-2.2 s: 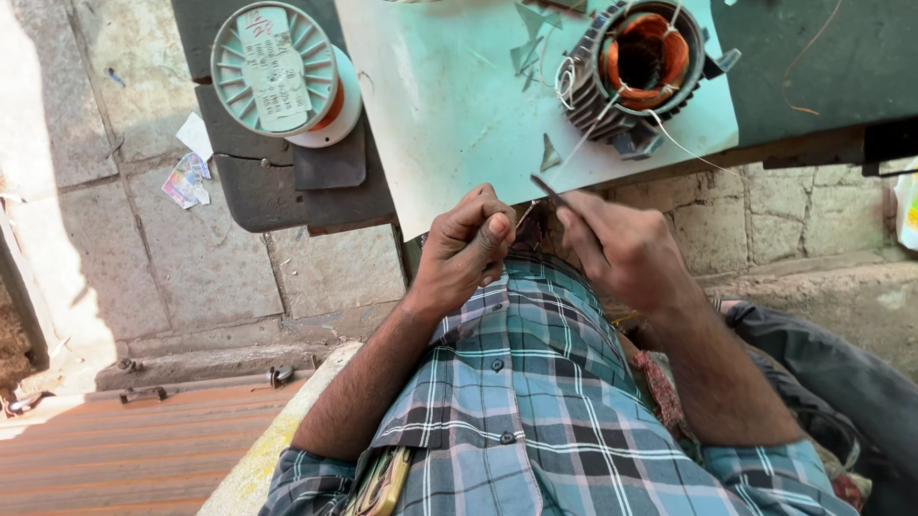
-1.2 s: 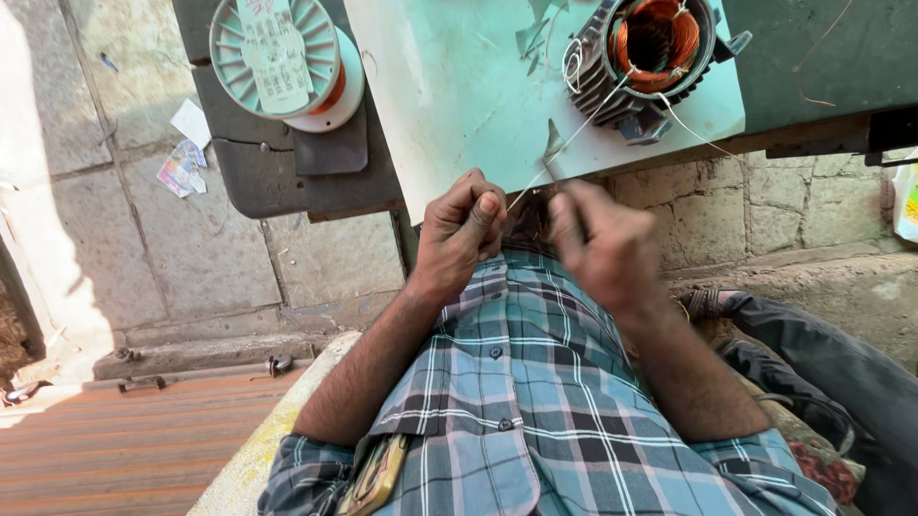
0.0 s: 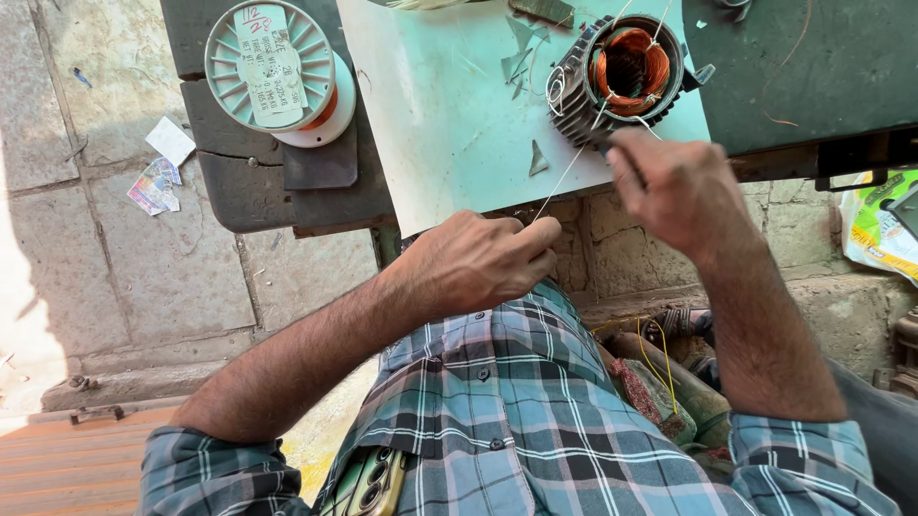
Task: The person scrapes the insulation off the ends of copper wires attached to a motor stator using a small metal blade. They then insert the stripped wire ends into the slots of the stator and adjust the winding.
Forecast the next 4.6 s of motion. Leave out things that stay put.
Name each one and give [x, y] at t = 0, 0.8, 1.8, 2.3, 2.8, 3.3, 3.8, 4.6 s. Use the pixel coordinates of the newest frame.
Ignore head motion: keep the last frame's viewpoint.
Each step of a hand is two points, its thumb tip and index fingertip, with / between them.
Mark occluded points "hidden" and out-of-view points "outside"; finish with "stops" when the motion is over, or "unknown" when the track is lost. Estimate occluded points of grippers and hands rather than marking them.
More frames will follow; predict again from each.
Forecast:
flat metal blade: [614, 149] hidden [609, 149] [600, 158] [592, 165] [577, 151] [559, 234] [562, 244]
thin copper lead wire: [567, 168] [565, 173] [568, 170] [583, 159] [557, 173] stops
left hand: [532, 260]/[516, 258] [538, 264]/[514, 252] [519, 236]/[526, 222] [482, 214]/[502, 205] [487, 248]/[496, 239] [494, 243]/[502, 237] [486, 239]/[490, 231] [490, 239]/[483, 227]
right hand: [610, 157]/[608, 144] [584, 182]/[593, 181] [612, 174]/[594, 168] [600, 183]/[584, 179] [599, 189]/[578, 185] [579, 183]/[586, 181] [534, 233]/[540, 225] [545, 233]/[544, 230]

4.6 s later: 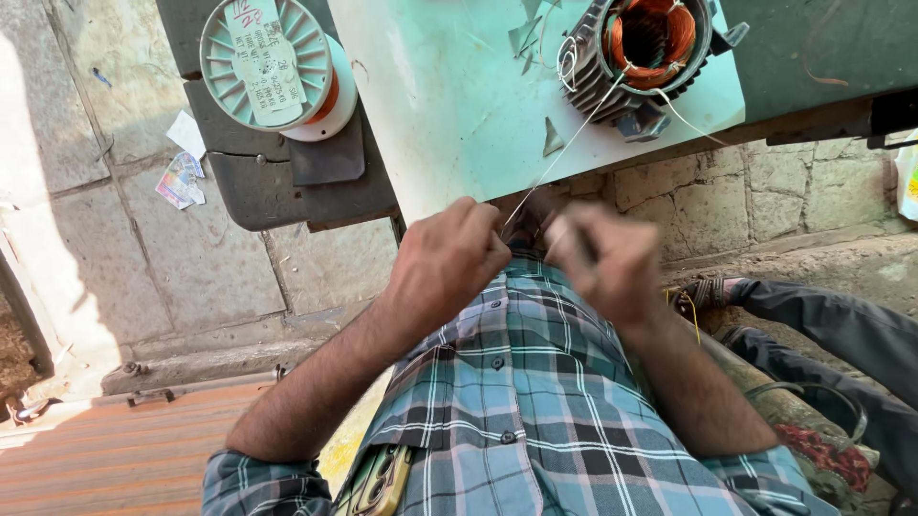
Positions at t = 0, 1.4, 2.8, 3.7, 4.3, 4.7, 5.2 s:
flat metal blade: [574, 234] [596, 123] [564, 137] [571, 136] [567, 142] [560, 153] [661, 113]
thin copper lead wire: [558, 156] [560, 153] [589, 134] [600, 130] [593, 131] [586, 144] [571, 143]
left hand: [497, 232]/[490, 220] [480, 219]/[490, 224] [513, 241]/[541, 207] [501, 244]/[511, 252] [468, 241]/[475, 220] [506, 263]/[511, 265] [494, 227]/[501, 234]
right hand: [555, 223]/[554, 219] [584, 155]/[573, 149] [561, 162]/[552, 156] [566, 164]/[559, 157] [563, 168]/[552, 164] [558, 175]/[547, 171] [636, 141]/[634, 128]

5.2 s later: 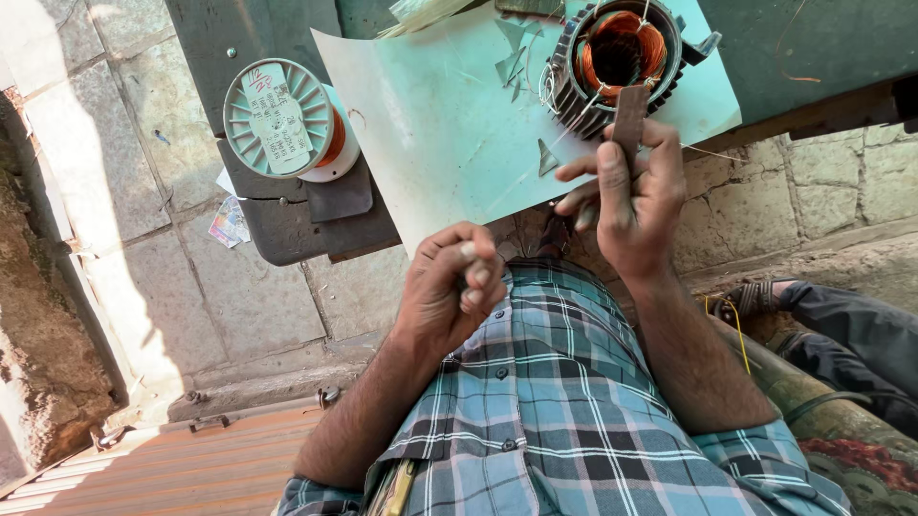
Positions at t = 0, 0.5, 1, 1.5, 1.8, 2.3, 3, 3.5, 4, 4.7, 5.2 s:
flat metal blade: [628, 119] [538, 161] [499, 224] [496, 238] [508, 172] [510, 186] [513, 204] [502, 222] [536, 149] [504, 217] [551, 148]
thin copper lead wire: [542, 158] [523, 152] [536, 164] [539, 160] [540, 152] [567, 150] [559, 159] [527, 163] [506, 154] [545, 159] [533, 153]
left hand: [479, 244]/[485, 250] [473, 240]/[474, 244] [473, 236]/[479, 245] [469, 238]/[475, 247] [464, 240]/[475, 246] [452, 220]/[461, 182] [490, 260]/[498, 267] [465, 235]/[465, 242] [459, 226]/[456, 236] [487, 237]/[487, 238] [477, 236]/[476, 242]
right hand: [607, 148]/[606, 136] [524, 182]/[525, 154] [498, 224]/[497, 191] [507, 235]/[503, 212] [518, 193]/[510, 170] [510, 202]/[506, 193] [519, 221]/[512, 211] [515, 222]/[518, 205] [513, 155]/[518, 145] [494, 225]/[514, 197] [520, 178]/[521, 179]

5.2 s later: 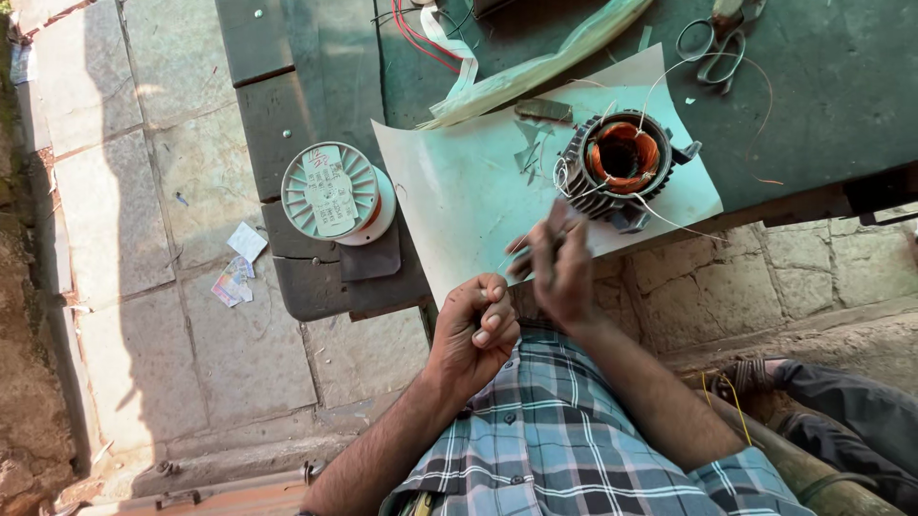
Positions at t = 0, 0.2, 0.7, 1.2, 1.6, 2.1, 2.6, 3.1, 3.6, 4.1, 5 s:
flat metal blade: [556, 224] [539, 246] [604, 239] [614, 260] [599, 264] [601, 257] [602, 251] [570, 293] [569, 239] [585, 223] [597, 216]
thin copper lead wire: [542, 226] [550, 218] [536, 221] [523, 190] [560, 247] [550, 229] [563, 235] [579, 233] [558, 228] stops
left hand: [491, 294]/[490, 299] [489, 297]/[489, 298] [464, 259]/[481, 274] [425, 201]/[440, 167] [517, 326]/[506, 333] [490, 308]/[484, 313] [503, 305]/[513, 315] [550, 325]/[540, 328] [502, 286]/[492, 301] [497, 274]/[483, 295] [491, 270]/[477, 293]
right hand: [529, 247]/[529, 248] [521, 256]/[513, 258] [585, 249]/[591, 243] [598, 263]/[604, 257] [580, 268]/[586, 263] [519, 283]/[521, 272] [590, 258]/[591, 257] [562, 286]/[563, 273] [570, 238]/[568, 242] [577, 232]/[575, 240] [589, 226]/[590, 239]

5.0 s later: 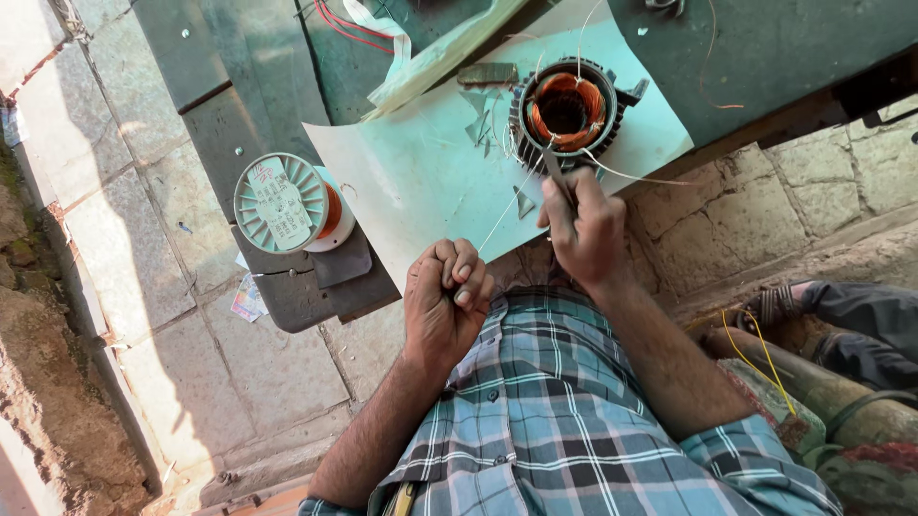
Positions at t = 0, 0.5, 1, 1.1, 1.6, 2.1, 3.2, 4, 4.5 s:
flat metal blade: [556, 173] [547, 180] [553, 179] [552, 179] [551, 178] [549, 182] [584, 182] [563, 173] [535, 255]
thin copper lead wire: [512, 199] [511, 197] [510, 196] [510, 196] [510, 197] [510, 196] [527, 199] [542, 199] [538, 198]
left hand: [453, 251]/[441, 277] [451, 248]/[441, 278] [451, 246]/[441, 274] [452, 247]/[440, 273] [451, 246]/[441, 274] [450, 245]/[440, 273] [497, 288]/[487, 298] [532, 325]/[512, 325] [524, 322]/[505, 328]
right hand: [549, 185]/[555, 199] [539, 191]/[545, 204] [547, 191]/[551, 202] [546, 193]/[550, 200] [547, 192]/[549, 200] [542, 190]/[548, 203] [575, 192]/[573, 195] [587, 182]/[586, 183] [551, 244]/[566, 249]

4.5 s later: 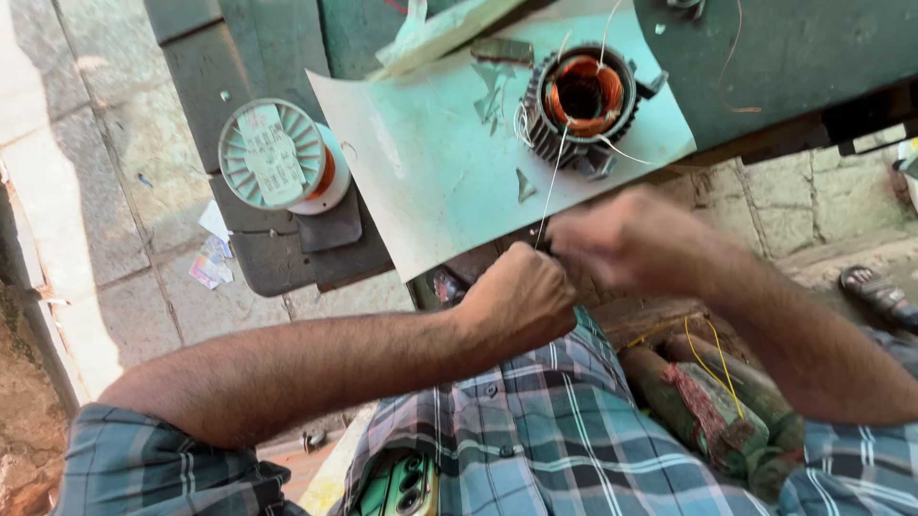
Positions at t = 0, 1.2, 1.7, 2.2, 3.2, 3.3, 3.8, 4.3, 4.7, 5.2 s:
flat metal blade: [546, 244] [614, 169] [522, 206] [541, 188] [566, 167] [549, 177] [566, 190] [542, 170] [501, 205] [487, 212]
thin copper lead wire: [551, 186] [540, 165] [552, 163] [538, 173] [534, 167] [534, 167] [522, 180] [508, 182] [504, 169] [491, 164]
left hand: [523, 311]/[505, 315] [499, 205]/[489, 226] [497, 223]/[491, 230] [491, 225]/[484, 232] [484, 226]/[475, 235] [485, 225]/[476, 234] [479, 226]/[466, 247] [464, 228]/[456, 247] [454, 227]/[446, 245] [434, 212]/[438, 228]
right hand: [564, 234]/[578, 240] [603, 188]/[610, 172] [505, 241]/[530, 199] [539, 197]/[543, 186] [562, 183]/[564, 179] [557, 188]/[559, 181] [563, 197]/[563, 186] [540, 193]/[542, 193] [509, 219]/[514, 217] [506, 223]/[508, 219]

